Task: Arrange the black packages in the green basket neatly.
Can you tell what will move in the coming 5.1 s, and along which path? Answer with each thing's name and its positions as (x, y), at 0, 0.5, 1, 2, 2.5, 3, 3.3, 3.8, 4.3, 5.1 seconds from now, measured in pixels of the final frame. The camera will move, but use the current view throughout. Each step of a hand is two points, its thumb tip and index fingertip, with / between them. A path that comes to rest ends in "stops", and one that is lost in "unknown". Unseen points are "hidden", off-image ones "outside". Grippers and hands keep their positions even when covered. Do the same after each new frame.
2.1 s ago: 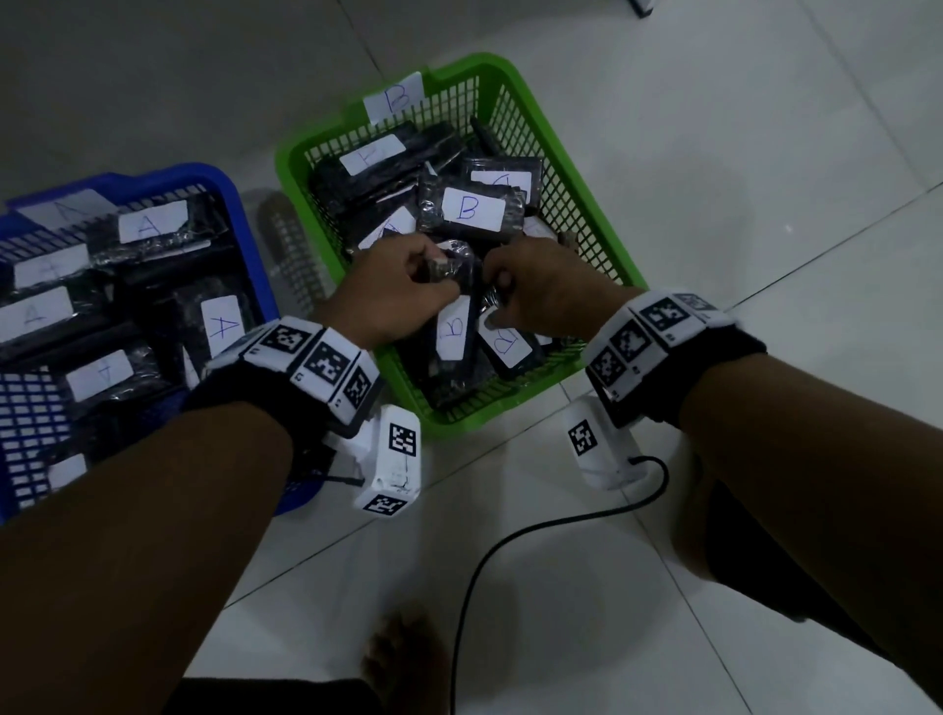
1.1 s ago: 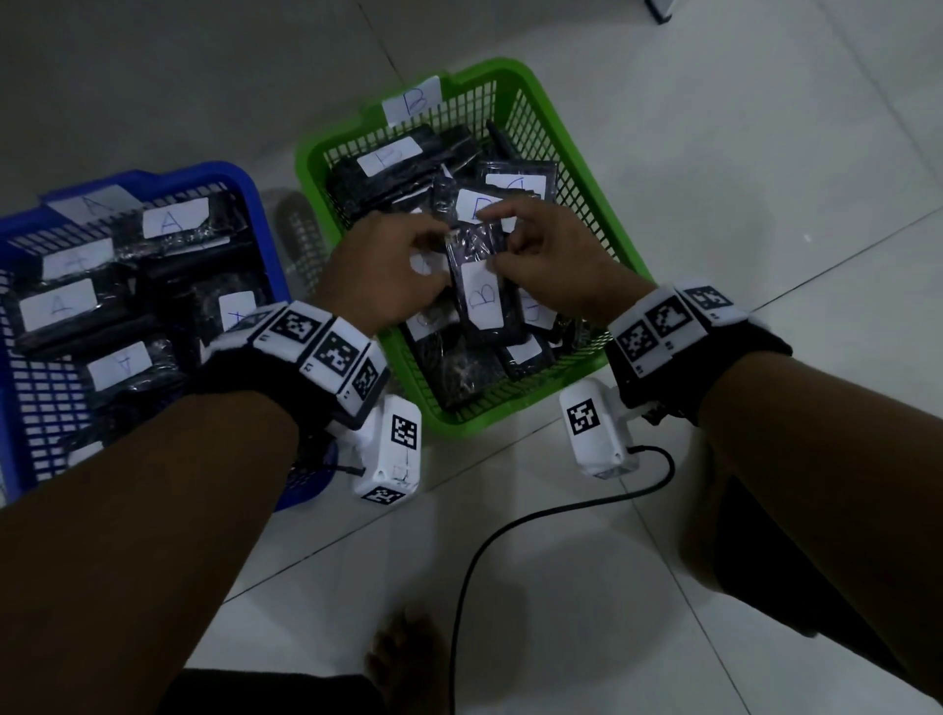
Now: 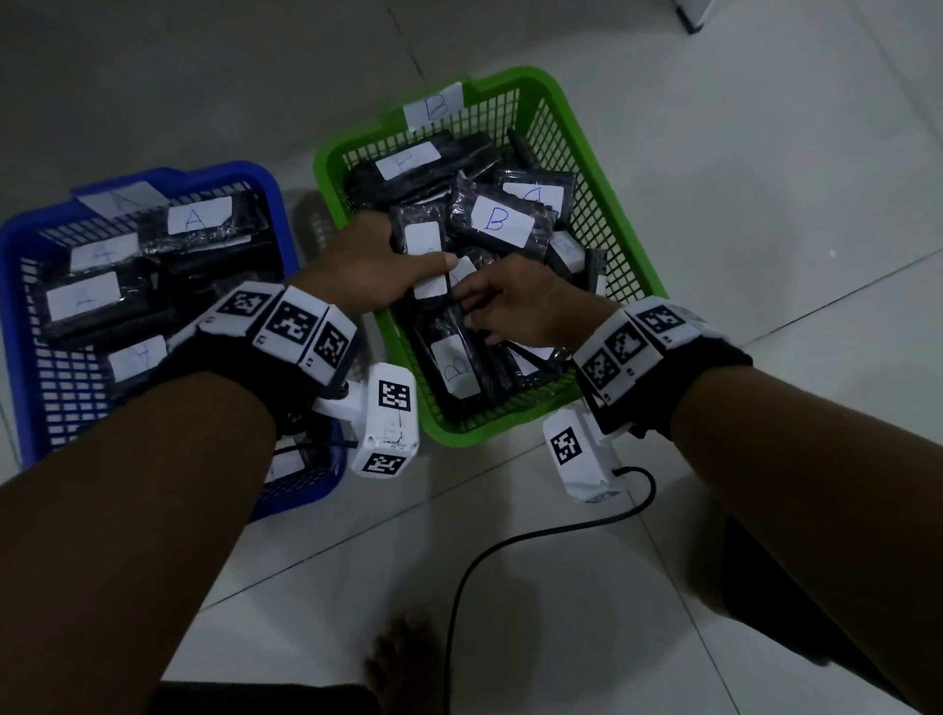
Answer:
black package with B label: (424, 258) (464, 313) (472, 346) (472, 378) (472, 378) hidden hidden hidden hidden hidden
black package with B label: (464, 271) (464, 271) (464, 271) (458, 254) (454, 231) (454, 349) (467, 362) (465, 344) stops
black package with B label: (424, 231) (424, 231) (424, 231) (424, 231) (424, 231) (424, 231) (424, 231) (424, 237) (438, 266) (440, 241)
left hand: (457, 259)/(438, 254) (454, 274)/(456, 275) (446, 296)/(454, 295) (495, 348)/(455, 326) (479, 362)/(462, 339) (431, 332)/(423, 311) (443, 341)/(433, 324) (484, 332)/(452, 318) (476, 325)/(445, 315) (439, 270)/(426, 254)
right hand: (474, 315)/(448, 305) (461, 292)/(460, 257) (472, 323)/(471, 301) (462, 249)/(472, 225) (463, 195)/(452, 171) (444, 284)/(429, 276) (462, 295)/(437, 290) (439, 239)/(414, 222) (448, 274)/(422, 243) (481, 232)/(463, 206)

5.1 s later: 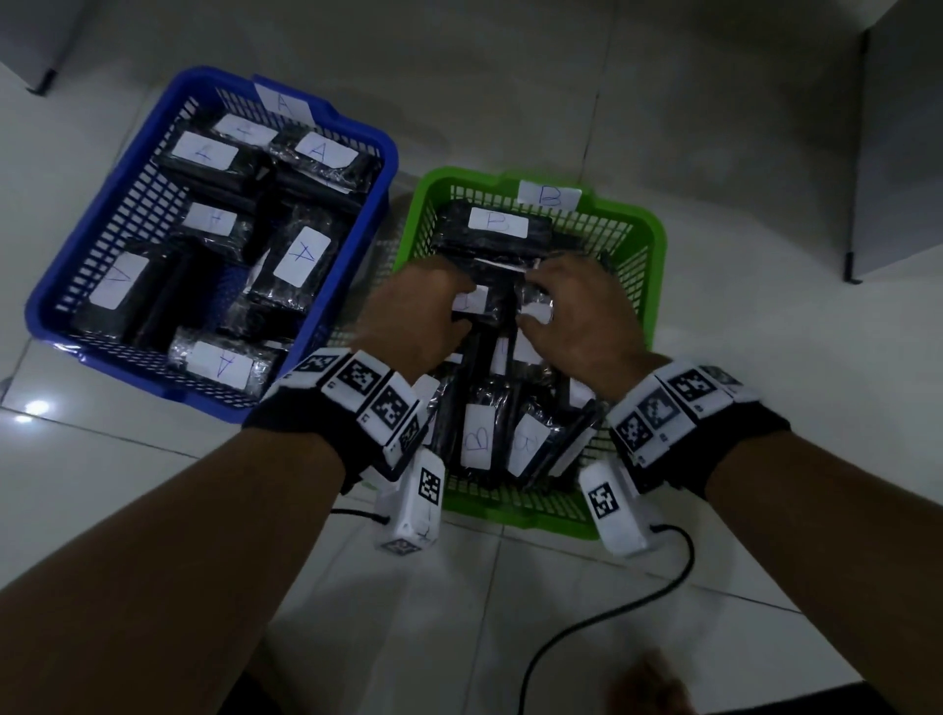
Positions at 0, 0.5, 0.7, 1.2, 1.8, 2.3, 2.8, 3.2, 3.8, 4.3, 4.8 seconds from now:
black package with B label: (536, 305) (542, 340) (555, 314) (544, 297) (484, 296) (481, 299) (478, 296) stops
black package with B label: (585, 336) (585, 336) (585, 336) (585, 336) (572, 335) (563, 334) (575, 302) (556, 305) (517, 304) (491, 341) (474, 334)
black package with B label: hidden hidden hidden hidden hidden hidden hidden hidden hidden (576, 363) (582, 384)
left hand: (464, 320)/(466, 299) (493, 311)/(487, 286) (526, 303)/(503, 270) (552, 342)/(537, 275) (465, 322)/(481, 276) (448, 328)/(476, 268) (462, 325)/(471, 262) (512, 275)/(502, 260) (500, 284)/(500, 312) (454, 303)/(458, 299) (464, 337)/(458, 311)
right hand: (521, 315)/(525, 284) (545, 303)/(553, 267) (569, 269)/(575, 244) (568, 265)/(573, 246) (554, 299)/(553, 282) (543, 352)/(560, 310) (548, 306)/(549, 284) (561, 279)/(534, 278) (520, 300)/(522, 280) (576, 380)/(559, 350) (588, 383)/(554, 364)

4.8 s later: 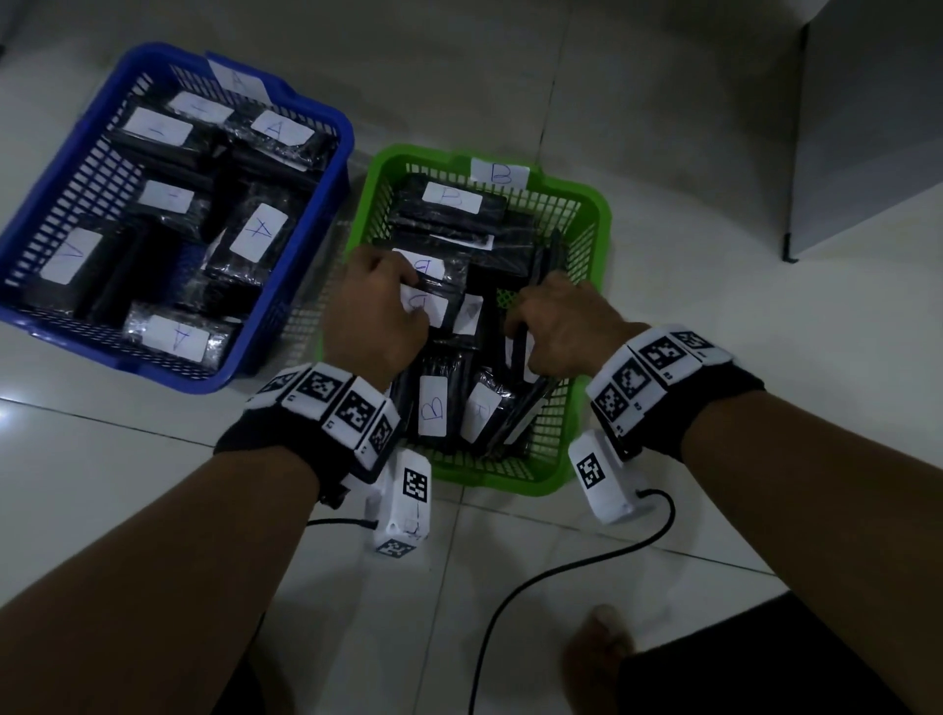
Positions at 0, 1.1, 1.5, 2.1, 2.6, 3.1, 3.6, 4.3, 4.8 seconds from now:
black package with B label: (530, 354) (491, 284) (428, 257) (417, 255) (430, 255) (427, 256) (448, 262) (485, 290) (444, 297)
black package with B label: hidden (536, 353) (529, 365) (522, 270) (507, 333) (507, 320) stops
left hand: (418, 310)/(412, 285) (472, 272)/(467, 265) (418, 273)/(404, 238) (488, 285)/(484, 256) (423, 256)/(406, 229) (423, 269)/(403, 227) (463, 266)/(467, 246) (455, 269)/(459, 288) (425, 259)/(429, 263)
right hand: (538, 354)/(507, 337) (539, 281)/(529, 260) (533, 379)/(496, 344) (533, 235)/(538, 257) (521, 299)/(527, 279) (540, 302)/(544, 303) (557, 268)/(550, 253) (516, 320)/(523, 301) (521, 320)/(530, 298)

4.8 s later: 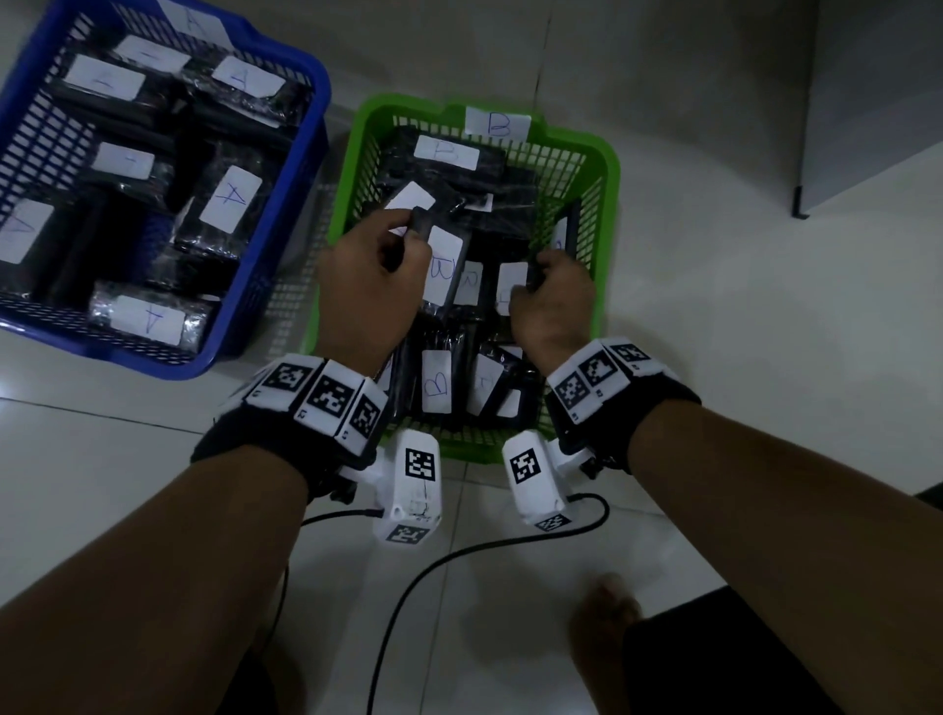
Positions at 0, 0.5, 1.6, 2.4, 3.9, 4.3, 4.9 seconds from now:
black package with B label: (441, 265) (449, 267) (465, 253) (525, 220) (549, 299) (551, 296) (553, 293)
black package with B label: (561, 233) (567, 221) (562, 208) (547, 279) hidden hidden hidden
left hand: (418, 223)/(422, 228) (421, 230)/(431, 222) (437, 218)/(446, 218) (524, 176)/(543, 154) (525, 328)/(575, 302) (525, 337)/(578, 297) (545, 310)/(563, 293)
right hand: (522, 288)/(530, 264) (533, 283)/(563, 235) (585, 247)/(591, 199) (525, 302)/(548, 290) (530, 369)/(541, 370) (518, 356)/(542, 362) (506, 362)/(519, 365)

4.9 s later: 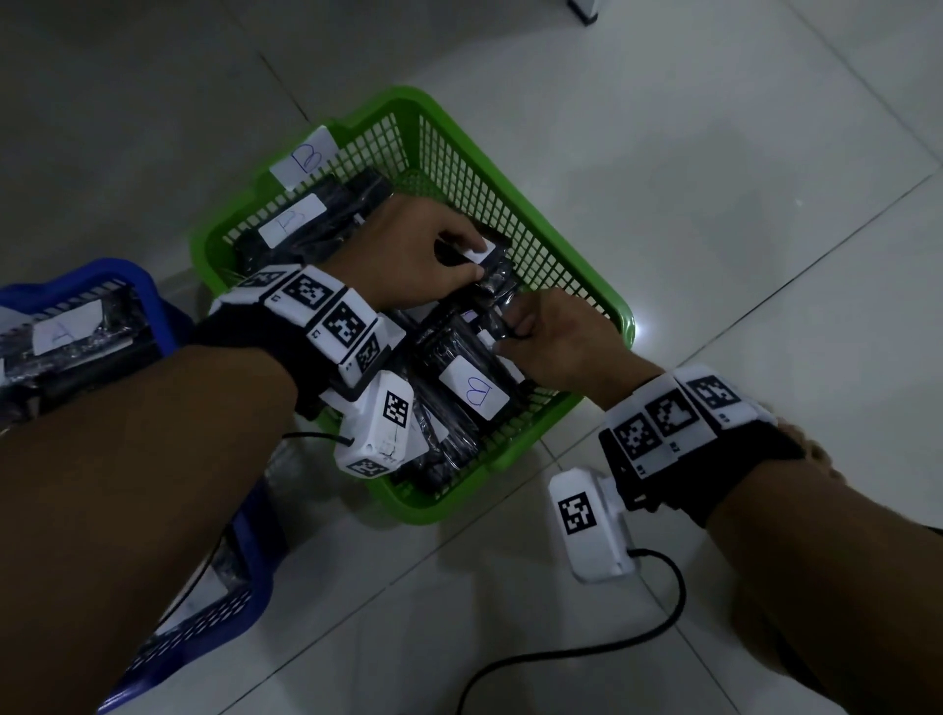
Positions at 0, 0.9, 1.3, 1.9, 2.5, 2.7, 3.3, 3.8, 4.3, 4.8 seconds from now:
black package with B label: (476, 249) (462, 240) (483, 249) (490, 269) (488, 261) (485, 266) (486, 267) (489, 275) (496, 266) hidden
black package with B label: hidden hidden hidden (521, 312) (549, 308) (562, 291) (578, 273) (580, 278) (569, 285) (523, 263)
left hand: (484, 268)/(483, 242) (452, 299)/(453, 297) (474, 280)/(483, 243) (492, 278)/(505, 265) (465, 283)/(478, 254) (463, 294)/(474, 265) (479, 299)/(477, 230) (496, 295)/(492, 237) (477, 264)/(485, 222) (500, 234)/(489, 203)
right hand: (494, 338)/(505, 330) (496, 321)/(515, 315) (509, 323)/(521, 301) (564, 290)/(559, 245) (592, 301)/(596, 287) (605, 292)/(609, 276) (621, 260)/(630, 233) (622, 264)/(629, 235) (604, 248)/(594, 204) (565, 258)/(572, 246)

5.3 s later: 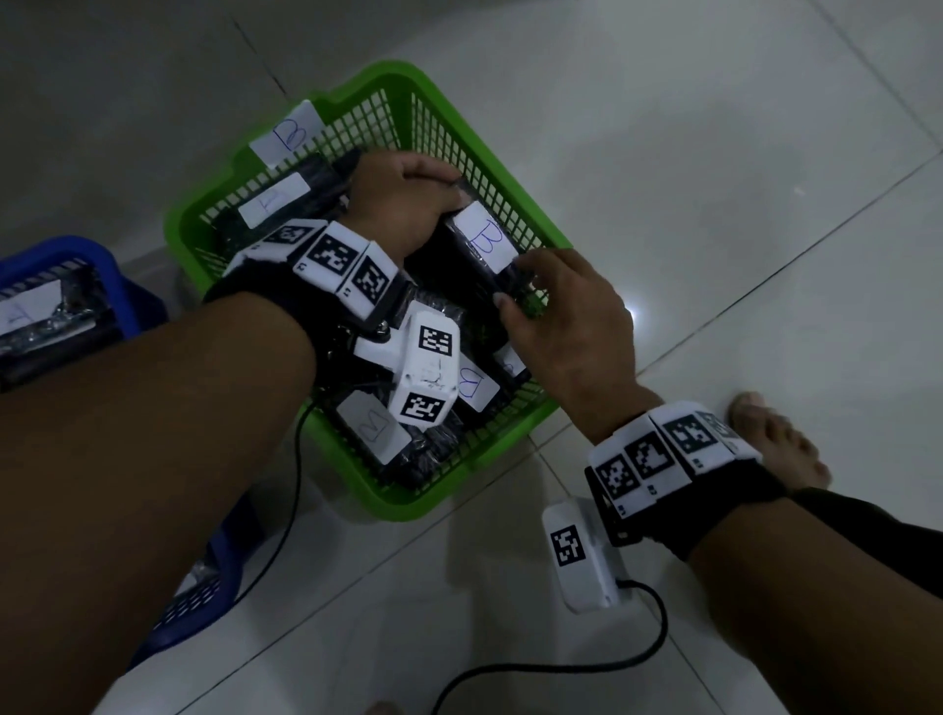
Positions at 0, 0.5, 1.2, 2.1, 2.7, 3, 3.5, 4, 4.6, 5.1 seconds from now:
black package with B label: (415, 331) (412, 337) (487, 250) (524, 325) (506, 328) (522, 352) (509, 350) (493, 347) (518, 352) (521, 360)
black package with B label: (473, 382) (473, 382) (473, 382) (461, 370) (456, 357) (454, 358) (476, 329) (532, 268) (533, 261) (512, 303)
left hand: (466, 199)/(461, 181) (432, 217)/(436, 208) (465, 268)/(457, 239) (430, 373)/(469, 331) (437, 336)/(461, 310) (438, 331)/(460, 309) (455, 324)/(469, 270) (485, 365)/(466, 330) (499, 339)/(492, 341) (480, 289)/(485, 278)
right hand: (498, 294)/(514, 266) (437, 324)/(450, 277) (527, 245)/(523, 201) (542, 303)/(530, 260) (524, 317)/(512, 299) (516, 319)/(515, 314) (488, 310)/(496, 312) (564, 248)/(555, 242) (564, 240)/(556, 231) (532, 270)/(512, 269)

